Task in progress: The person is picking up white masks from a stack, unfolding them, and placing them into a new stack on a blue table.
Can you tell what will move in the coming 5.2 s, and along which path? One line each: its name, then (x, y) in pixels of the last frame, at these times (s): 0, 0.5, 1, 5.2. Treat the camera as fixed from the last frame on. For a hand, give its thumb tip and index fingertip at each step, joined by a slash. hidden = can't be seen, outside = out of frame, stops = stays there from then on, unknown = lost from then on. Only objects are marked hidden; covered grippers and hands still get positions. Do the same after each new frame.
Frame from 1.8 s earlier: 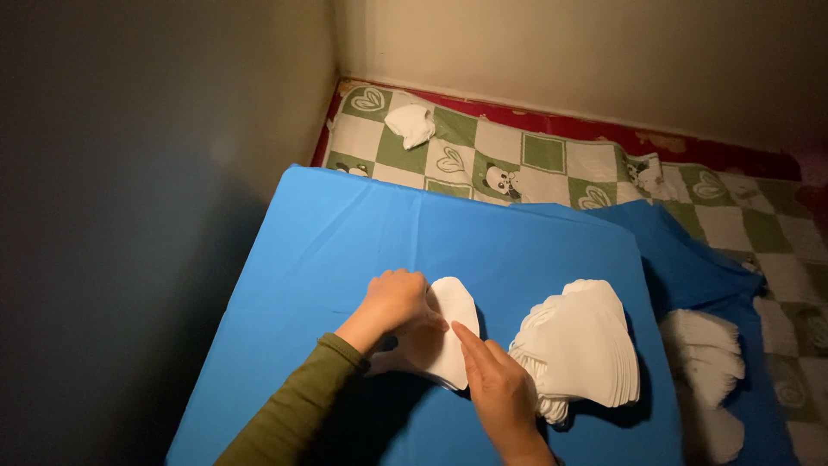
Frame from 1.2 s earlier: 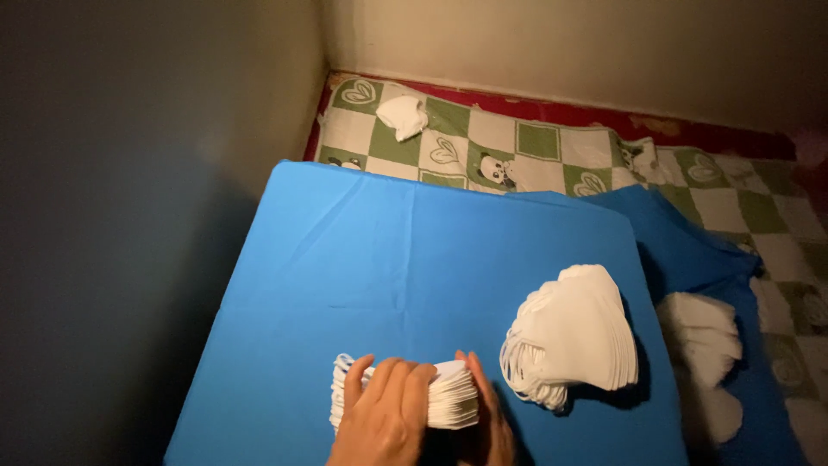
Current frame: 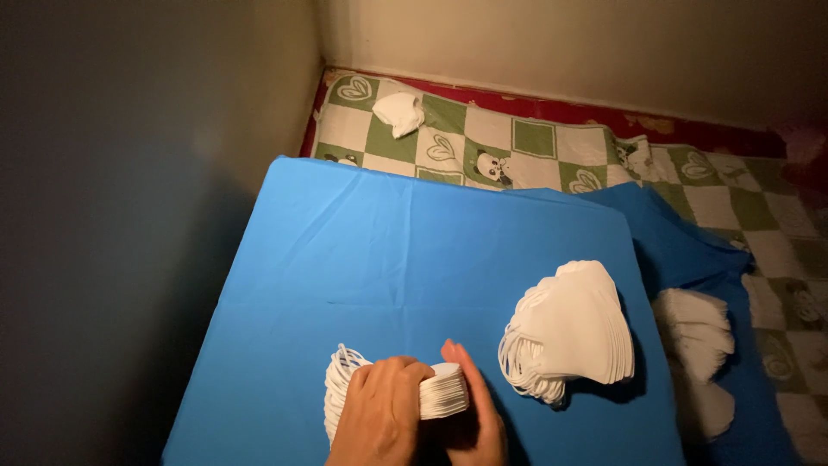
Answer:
small stack of white masks: (414, 391) (412, 395) (418, 383) (436, 380)
left hand: (431, 397)/(434, 370) (435, 404)/(437, 378) (364, 426)/(377, 362) (351, 372)/(355, 353)
right hand: (428, 418)/(455, 354) (429, 425)/(450, 361) (468, 410)/(472, 361) unknown

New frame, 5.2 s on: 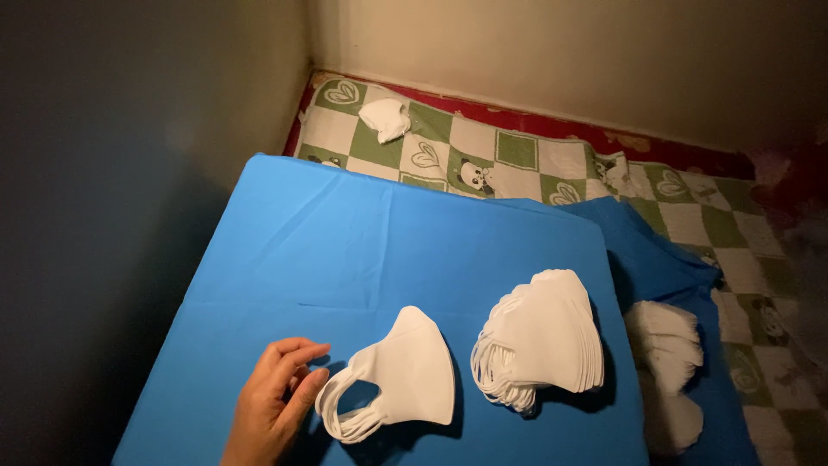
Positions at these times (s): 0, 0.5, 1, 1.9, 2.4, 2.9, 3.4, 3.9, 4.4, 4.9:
small stack of white masks: (404, 375) (404, 375) (404, 375) (404, 375) (404, 375) (404, 375) (395, 390) (389, 393) (353, 379) (352, 356)
clear plastic bag: hidden hidden (555, 375) (369, 266) (359, 276) (329, 267) (330, 260) (327, 262) (349, 275) (349, 267)
left hand: (323, 374)/(328, 355) (312, 374)/(323, 356) (408, 412)/(410, 328) (289, 286)/(297, 269) (282, 293)/(290, 302) (385, 274)/(356, 237) (347, 312)/(363, 276) (343, 307)/(349, 284) (355, 315)/(362, 307) (365, 322)/(371, 310)

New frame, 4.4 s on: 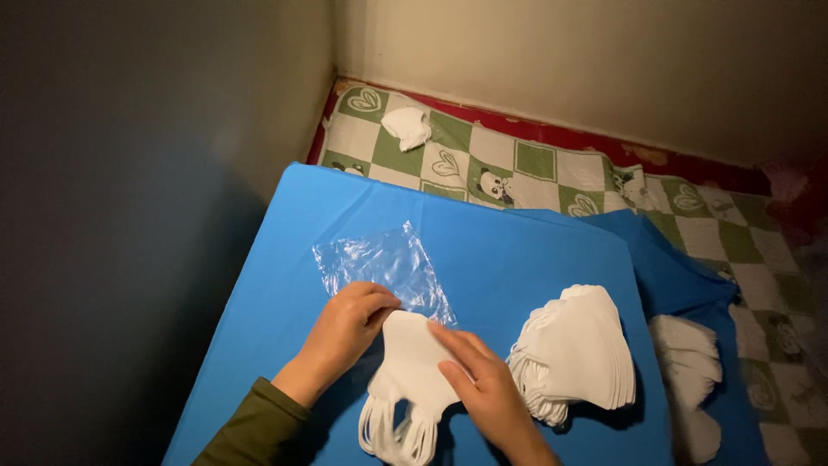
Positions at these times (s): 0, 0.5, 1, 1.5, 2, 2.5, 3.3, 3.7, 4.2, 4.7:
small stack of white masks: (417, 369) (411, 347) (410, 337) (401, 340) (395, 336) (401, 314) (390, 302) (385, 303) (380, 305) (378, 298)
clear plastic bag: (383, 274) (385, 267) (391, 264) (383, 269) (383, 271) (380, 265) (381, 259) (375, 258) stops
left hand: (389, 313)/(396, 305) (400, 320)/(406, 308) (377, 322)/(328, 269) (383, 325)/(375, 304) (371, 312)/(378, 314) (369, 322)/(373, 313) (366, 322)/(382, 303) (364, 324)/(385, 319) (359, 326)/(378, 317) (356, 331)/(378, 319)
right hand: (445, 370)/(433, 331) (439, 343)/(426, 313) (440, 337)/(432, 314) (422, 368)/(424, 314) (432, 363)/(412, 307) (424, 322)/(401, 287) (419, 313)/(385, 263) (410, 306)/(384, 262) (398, 314)/(387, 266) (400, 301)/(380, 261)

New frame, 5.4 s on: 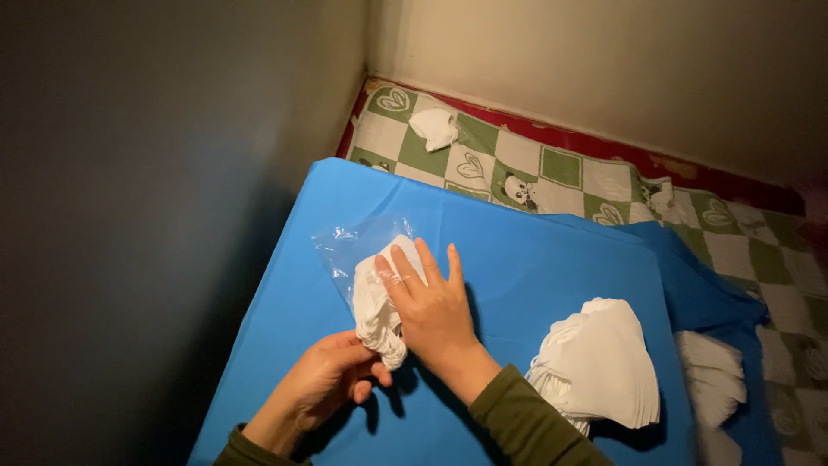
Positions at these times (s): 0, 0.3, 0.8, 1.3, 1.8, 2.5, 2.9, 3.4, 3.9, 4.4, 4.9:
small stack of white masks: (387, 293) (382, 284) (375, 276) (394, 294) (411, 316) (417, 324) (420, 318) (415, 311) (422, 315) (430, 320) (437, 323)
clear plastic bag: (375, 269) (369, 269) (364, 272) (391, 292) (407, 309) (411, 325) (409, 321) (410, 317) (419, 324) (426, 332) (433, 336)
left hand: (374, 342)/(393, 343) (377, 352)/(394, 355) (375, 355)/(391, 359) (350, 365)/(369, 383) (390, 382)/(398, 337) (387, 378)/(384, 324) (394, 357)/(398, 305) (379, 343)/(388, 299) (363, 348)/(372, 312) (388, 357)/(389, 340) (389, 386)/(400, 353)
right hand: (396, 299)/(380, 259) (388, 292)/(370, 250) (378, 299)/(350, 258) (409, 337)/(401, 294) (413, 366)/(411, 329) (432, 386)/(424, 346) (437, 380)/(428, 342) (426, 403)/(414, 372) (399, 428)/(388, 391) (429, 433)/(410, 399) (491, 450)/(465, 393)

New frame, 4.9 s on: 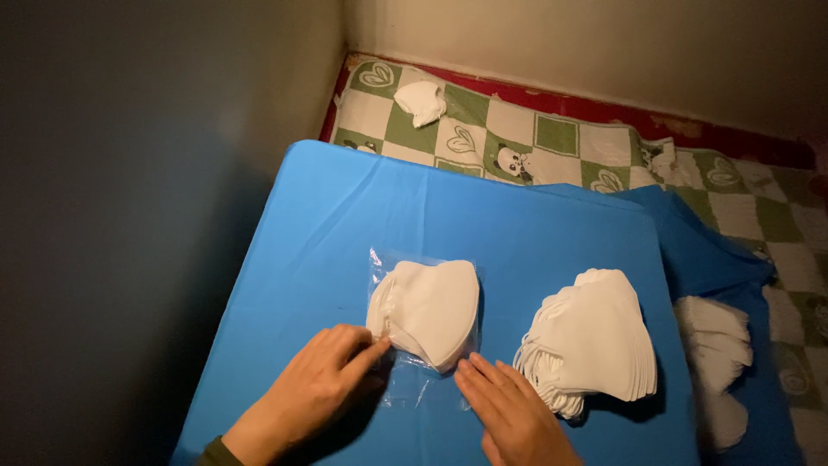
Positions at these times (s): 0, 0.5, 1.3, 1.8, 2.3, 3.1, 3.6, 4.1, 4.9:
small stack of white masks: (427, 309) (434, 307) (430, 307) (434, 305) (417, 338) hidden hidden hidden hidden
clear plastic bag: (423, 324) (433, 318) (430, 308) (432, 307) (417, 340) hidden hidden hidden hidden
left hand: (380, 377)/(389, 343) (377, 344)/(379, 335) (387, 334)/(369, 341) (389, 332)/(370, 311) (382, 384)/(396, 373) (372, 414)/(391, 379) (356, 402)/(371, 372) (371, 408)/(385, 376) (422, 337)/(431, 320)
right hand: (487, 434)/(458, 379) (468, 401)/(463, 382) (480, 357)/(476, 357) (474, 352)/(477, 355) (488, 382)/(497, 337) unknown

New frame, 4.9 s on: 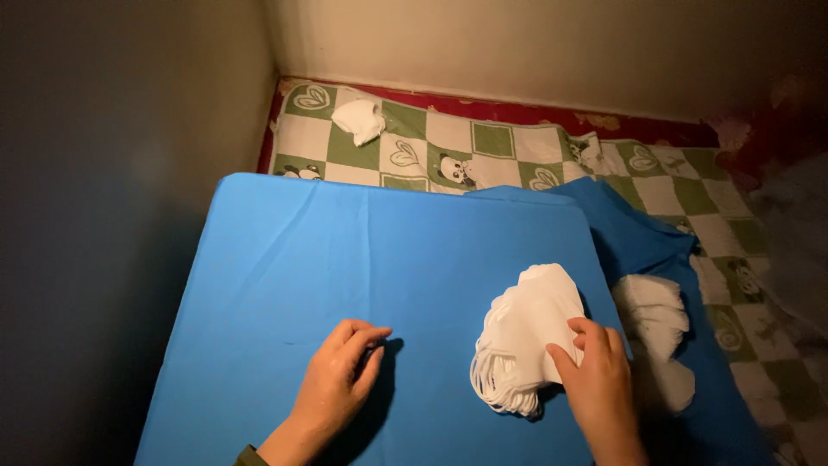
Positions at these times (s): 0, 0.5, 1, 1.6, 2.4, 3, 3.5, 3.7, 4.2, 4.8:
white face mask: (541, 321) (535, 328) (406, 332) (398, 330) (404, 329) (402, 330) (402, 330) hidden hidden hidden
white face mask: hidden hidden (549, 330) (549, 330) (545, 326) (529, 343) (426, 332) (408, 332) (401, 331) (400, 332)
left hand: (380, 354)/(387, 335) (391, 361)/(392, 332) (356, 333)/(354, 302) (339, 325)/(340, 313) (346, 330)/(343, 316) (370, 339)/(361, 308) (374, 351)/(370, 306) (348, 329)/(350, 312) (345, 330)/(345, 317) (343, 327)/(342, 318)
right hand: (552, 353)/(573, 324) (554, 362)/(567, 352) (444, 349)/(443, 322) (434, 354)/(425, 326) (557, 354)/(579, 328) (559, 361)/(578, 337) (470, 360)/(481, 312) (446, 352)/(451, 313) (437, 350)/(434, 319) (440, 352)/(433, 325)

